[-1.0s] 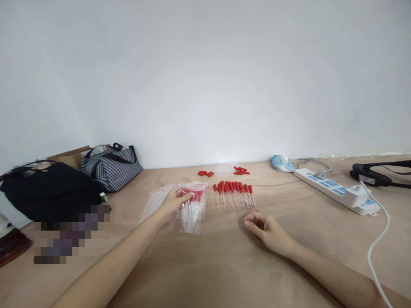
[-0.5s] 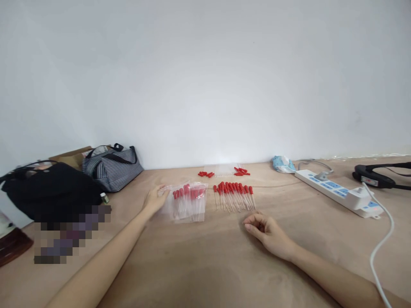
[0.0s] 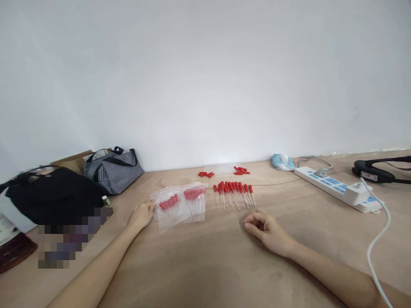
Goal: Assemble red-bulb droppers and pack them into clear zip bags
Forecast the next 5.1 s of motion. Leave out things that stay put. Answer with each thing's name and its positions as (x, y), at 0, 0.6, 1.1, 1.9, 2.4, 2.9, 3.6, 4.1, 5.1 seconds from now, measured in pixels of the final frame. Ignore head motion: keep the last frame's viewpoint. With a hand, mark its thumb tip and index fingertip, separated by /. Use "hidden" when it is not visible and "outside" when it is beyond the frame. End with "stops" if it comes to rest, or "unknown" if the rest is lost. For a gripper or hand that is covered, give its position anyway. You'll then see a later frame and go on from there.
clear zip bag: (156, 204) (202, 231) (225, 238) (226, 236) (226, 237) (226, 236) (225, 235) (228, 230) (230, 235)
red-bulb dropper: (252, 196) (252, 196) (251, 194) (257, 206) (258, 207) (239, 219) (228, 235) (235, 227) (228, 236)
left hand: (154, 203)/(157, 205) (202, 221)/(213, 216) (218, 251)/(223, 228) (215, 250)/(222, 231) (216, 250)/(224, 228) (216, 249)/(223, 226) (215, 248)/(223, 226) (214, 242)/(222, 228) (213, 240)/(219, 238)
right hand: (246, 225)/(245, 228) (257, 190)/(256, 188) (248, 183)/(252, 189) (265, 194)/(266, 191) (265, 195)/(266, 192) (250, 207)/(250, 209) (240, 238)/(243, 229) (246, 230)/(250, 223) (245, 186)/(247, 190)

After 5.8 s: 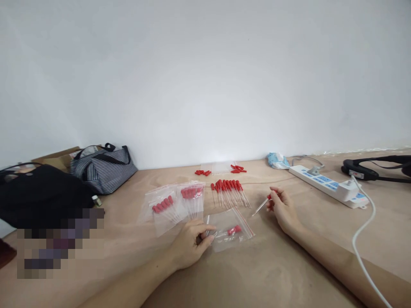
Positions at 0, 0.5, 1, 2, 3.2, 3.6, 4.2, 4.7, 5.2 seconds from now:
red-bulb dropper: (263, 204) (247, 212) (229, 228) hidden hidden hidden hidden hidden hidden
red-bulb dropper: (243, 193) (243, 193) (243, 193) hidden (228, 227) (227, 226) (229, 224) stops
red-bulb dropper: hidden hidden hidden hidden (243, 193) (243, 193) (243, 193) (249, 191) (256, 192)
left hand: (212, 237)/(218, 233) (214, 239)/(222, 226) (214, 241)/(219, 218) (216, 242)/(222, 229) (215, 243)/(219, 221) (214, 243)/(220, 221) (216, 245)/(224, 229) stops
right hand: (270, 192)/(270, 189) (256, 199)/(258, 199) (238, 223)/(240, 226) unknown

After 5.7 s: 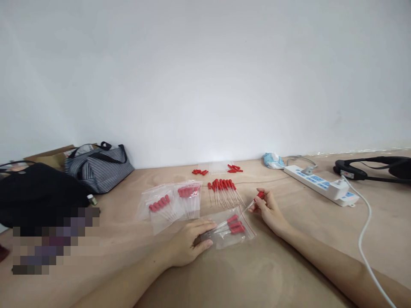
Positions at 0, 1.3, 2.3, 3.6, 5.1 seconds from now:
clear zip bag: (227, 228) (228, 227) (227, 229) (227, 229) (210, 263)
red-bulb dropper: (252, 204) (228, 222) hidden hidden hidden
red-bulb dropper: (236, 192) (236, 192) hidden (238, 218) hidden
left hand: (212, 243)/(219, 227) (211, 243)/(220, 226) (211, 244)/(222, 233) (211, 245)/(220, 227) (218, 239)/(218, 213)
right hand: (256, 195)/(258, 190) (237, 218)/(237, 221) unknown

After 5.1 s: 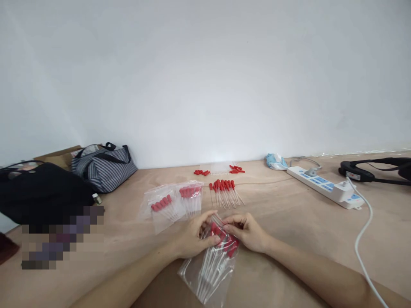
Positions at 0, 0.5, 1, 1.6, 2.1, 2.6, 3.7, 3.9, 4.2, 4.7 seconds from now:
clear zip bag: (211, 264) (183, 203) (180, 209) stops
clear zip bag: hidden hidden (152, 193) (173, 215) (215, 242) (222, 243) (223, 233) (223, 233) (221, 233) (220, 235)
red-bulb dropper: (236, 191) (236, 191) (236, 191) (236, 191) (236, 191) hidden (241, 214) (236, 223) (232, 227) (231, 232)
left hand: (219, 239)/(219, 214) (181, 191)/(172, 183) (152, 194)/(147, 194) (178, 191)/(178, 191) (214, 247)/(221, 237) (218, 258)/(229, 241) (220, 252)/(229, 227) (220, 252)/(229, 226) (220, 253)/(230, 224) (221, 254)/(230, 223)
right hand: (223, 227)/(219, 228) (247, 210)/(244, 212) (246, 213)/(242, 215) (246, 208)/(244, 208) (235, 182)/(237, 182) unknown

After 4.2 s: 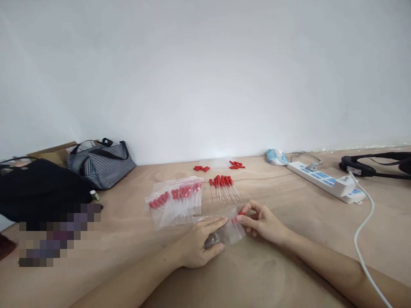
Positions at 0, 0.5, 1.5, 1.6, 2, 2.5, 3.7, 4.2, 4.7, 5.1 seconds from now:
clear zip bag: (222, 228) (221, 231) (231, 225) stops
red-bulb dropper: (232, 222) (232, 228) (235, 231) stops
red-bulb dropper: hidden hidden (234, 189) (234, 189) (233, 188) (255, 189) (231, 227) stops
red-bulb dropper: hidden hidden hidden hidden hidden (234, 188) (234, 188) (233, 188) (252, 182) (261, 199)
left hand: (221, 248)/(230, 220) (222, 249)/(230, 218) (216, 240)/(208, 241) (216, 241)/(205, 244) (217, 244)/(216, 236) (217, 245)/(224, 225) (218, 244)/(224, 226) (216, 240)/(218, 234) (217, 242)/(224, 229) (217, 242)/(224, 227)
right hand: (238, 217)/(245, 216) (241, 225)/(245, 222) (245, 200)/(244, 202) (244, 192)/(244, 194) (228, 177)/(229, 178) (257, 174)/(257, 174) (245, 217)/(244, 223) (234, 184)/(236, 184) (249, 177)/(251, 173) (261, 193)/(266, 185)

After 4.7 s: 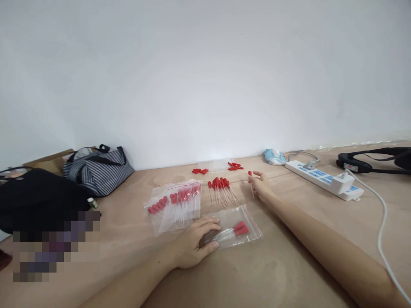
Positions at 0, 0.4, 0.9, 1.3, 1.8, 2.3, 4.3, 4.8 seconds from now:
red-bulb dropper: (251, 183) (260, 200) (232, 229) hidden hidden hidden hidden hidden
red-bulb dropper: hidden hidden (231, 191) (231, 191) (230, 190) (261, 201) hidden hidden
red-bulb dropper: hidden hidden hidden hidden hidden (230, 191) hidden (266, 197)
left hand: (217, 246)/(224, 232) (217, 246)/(224, 231) (217, 246)/(223, 223) (217, 246)/(224, 227) stops
right hand: (248, 178)/(250, 174) (260, 194)/(265, 186) (244, 220)/(244, 219) (246, 201)/(249, 203) (227, 188)/(231, 184) (259, 194)/(266, 184) unknown

